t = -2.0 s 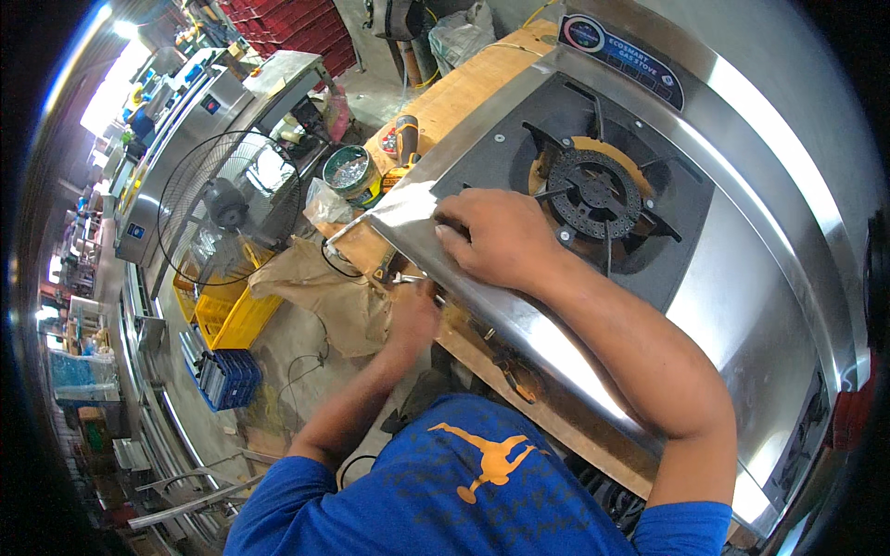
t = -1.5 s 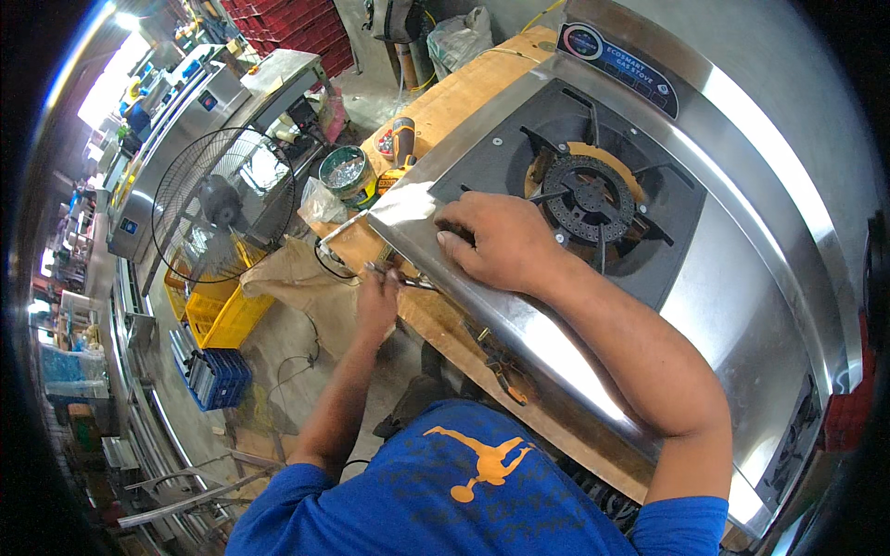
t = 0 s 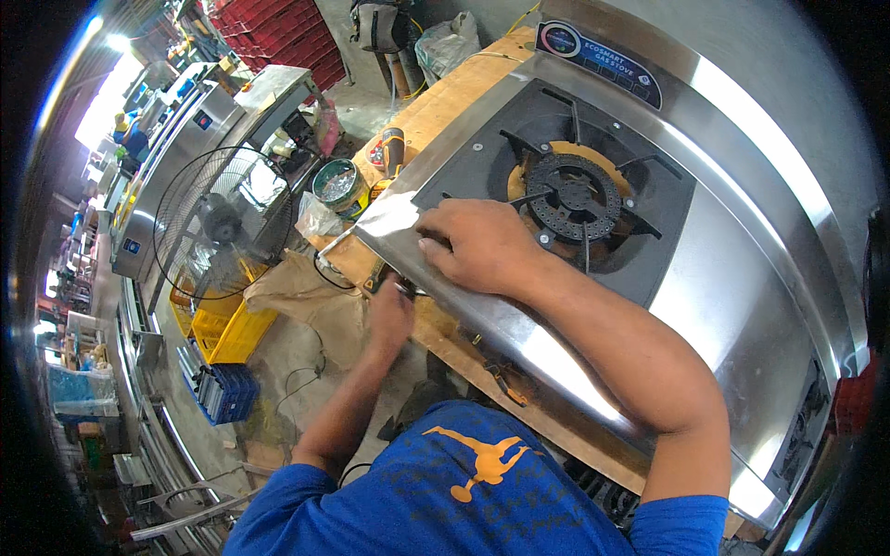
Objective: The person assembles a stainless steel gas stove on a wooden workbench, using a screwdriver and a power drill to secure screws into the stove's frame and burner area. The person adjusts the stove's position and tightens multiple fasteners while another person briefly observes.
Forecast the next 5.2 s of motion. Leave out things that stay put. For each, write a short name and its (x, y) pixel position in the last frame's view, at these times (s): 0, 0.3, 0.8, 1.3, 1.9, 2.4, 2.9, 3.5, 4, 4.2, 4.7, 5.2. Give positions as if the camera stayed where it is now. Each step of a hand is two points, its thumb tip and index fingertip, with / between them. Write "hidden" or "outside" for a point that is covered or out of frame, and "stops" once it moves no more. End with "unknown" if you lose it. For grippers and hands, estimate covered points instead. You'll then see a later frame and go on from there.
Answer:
small silver combination wrench: (405, 288) (432, 313) (370, 256) (397, 280) (432, 311) (419, 296) (363, 241) (354, 239) (415, 280) (429, 288) (434, 267) (405, 245)
left hand: (403, 291)/(404, 276) (423, 315)/(424, 298) (383, 260)/(388, 259) (385, 258)/(388, 255) (426, 318)/(424, 297) (423, 318)/(420, 302) (337, 229)/(348, 231) (356, 234)/(360, 237) (440, 309)/(428, 287) (446, 312)/(446, 297) (439, 291)/(428, 279) (392, 257)/(393, 242)
right hand: (427, 246)/(429, 229) (430, 246)/(432, 231) (429, 247)/(433, 233) (428, 246)/(427, 231) (426, 245)/(428, 229) (431, 244)/(433, 228) (437, 242)/(438, 224) (439, 241)/(439, 222) (443, 242)/(441, 224) stops

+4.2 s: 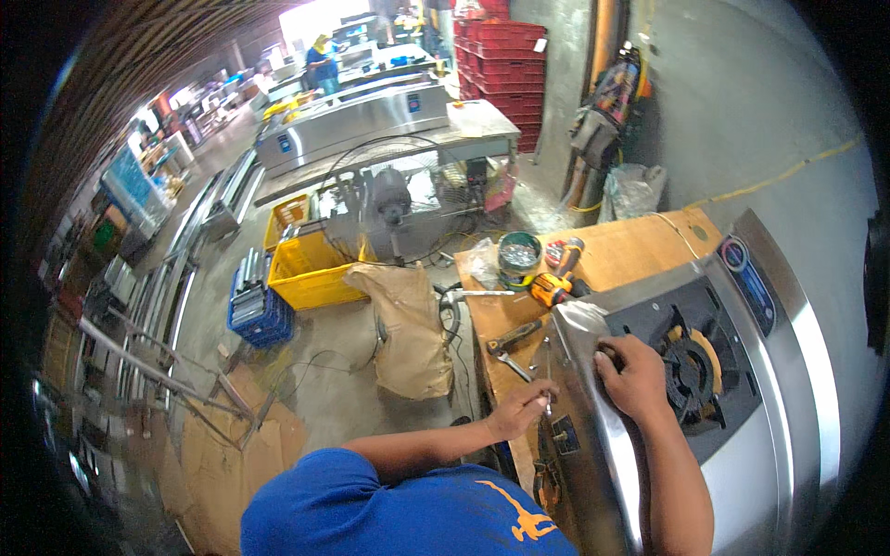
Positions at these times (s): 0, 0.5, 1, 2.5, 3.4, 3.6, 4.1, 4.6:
small silver combination wrench: (548, 378) (545, 365) (536, 334) (529, 330) (542, 382) (550, 383) (534, 351) (543, 372)
left hand: (548, 403)/(555, 393) (537, 385)/(533, 370) (521, 336)/(529, 325) (520, 300)/(516, 290) (542, 346)/(541, 343) (546, 345)/(540, 342) (547, 346)/(545, 346) (560, 388)/(547, 350)

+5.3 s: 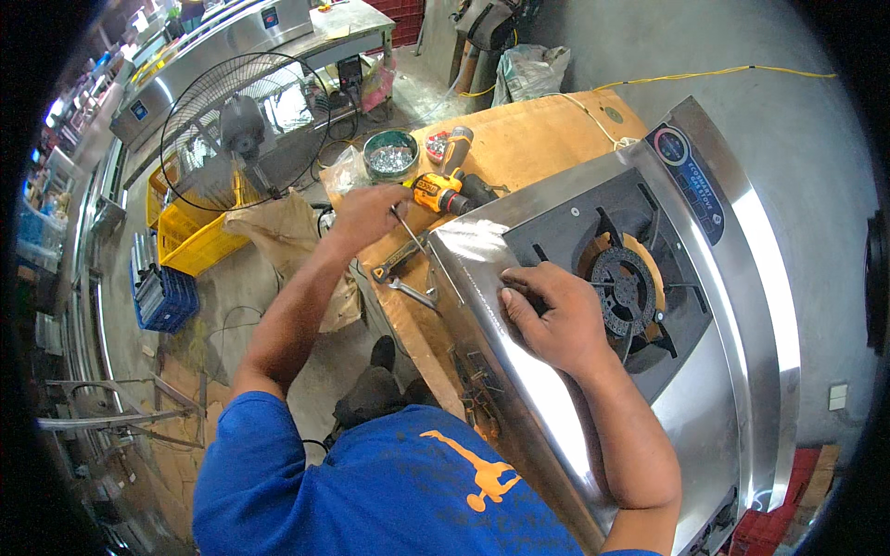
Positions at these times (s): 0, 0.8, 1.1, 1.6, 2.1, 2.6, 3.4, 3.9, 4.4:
left hand: (401, 215)/(402, 202) (375, 223)/(373, 224) (408, 220)/(413, 191) (556, 203)/(565, 193) (560, 190)/(558, 182) (421, 219)/(423, 213) (495, 231)/(502, 214) (452, 506)/(466, 514) (381, 538)/(389, 539)
right hand: (509, 297)/(511, 277) (491, 296)/(493, 278) (571, 284)/(575, 269) (668, 369)/(675, 366) (684, 386)/(684, 386) (676, 373)/(677, 369) (678, 354)/(678, 357) (280, 553)/(279, 550) (240, 418)/(242, 415)

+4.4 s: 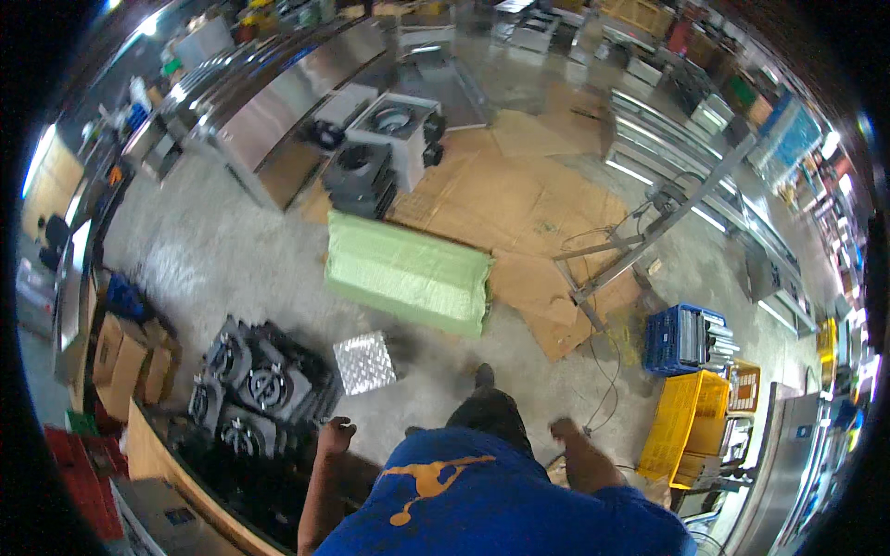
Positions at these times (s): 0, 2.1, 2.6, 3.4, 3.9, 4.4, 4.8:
left hand: (356, 429)/(349, 423) (489, 109)/(489, 114) (467, 31)/(463, 34) (404, 19)/(397, 23) (411, 20)/(406, 22) (407, 18)/(412, 17) (344, 29)/(341, 35)
right hand: (551, 402)/(551, 403) (585, 82)/(585, 90) (552, 66)/(554, 72) (494, 26)/(495, 28) (444, 17)/(446, 19) (380, 14)/(384, 14) (347, 21)/(351, 20)

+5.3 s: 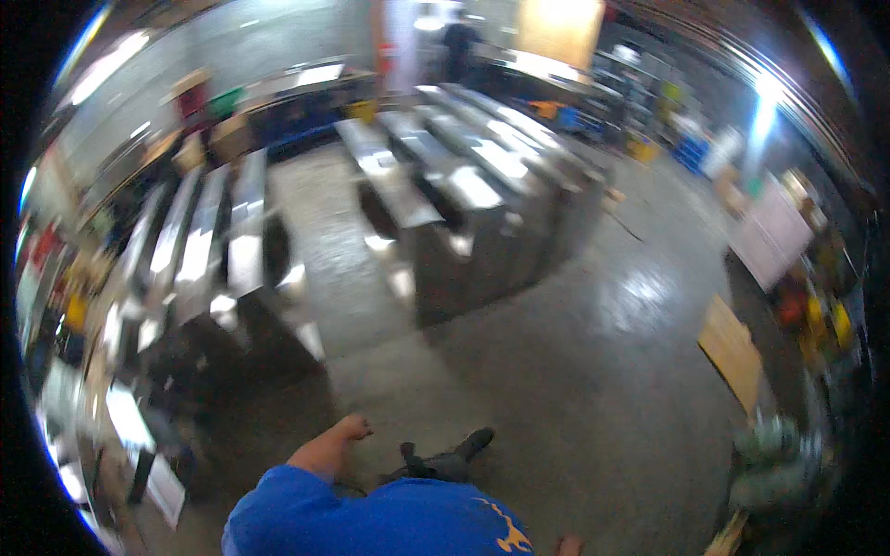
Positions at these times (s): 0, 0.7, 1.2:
left hand: (372, 433)/(363, 434) (645, 299)/(645, 297) (700, 321)/(694, 321)
right hand: (554, 527)/(550, 532) (623, 467)/(615, 472) (737, 399)/(734, 405)

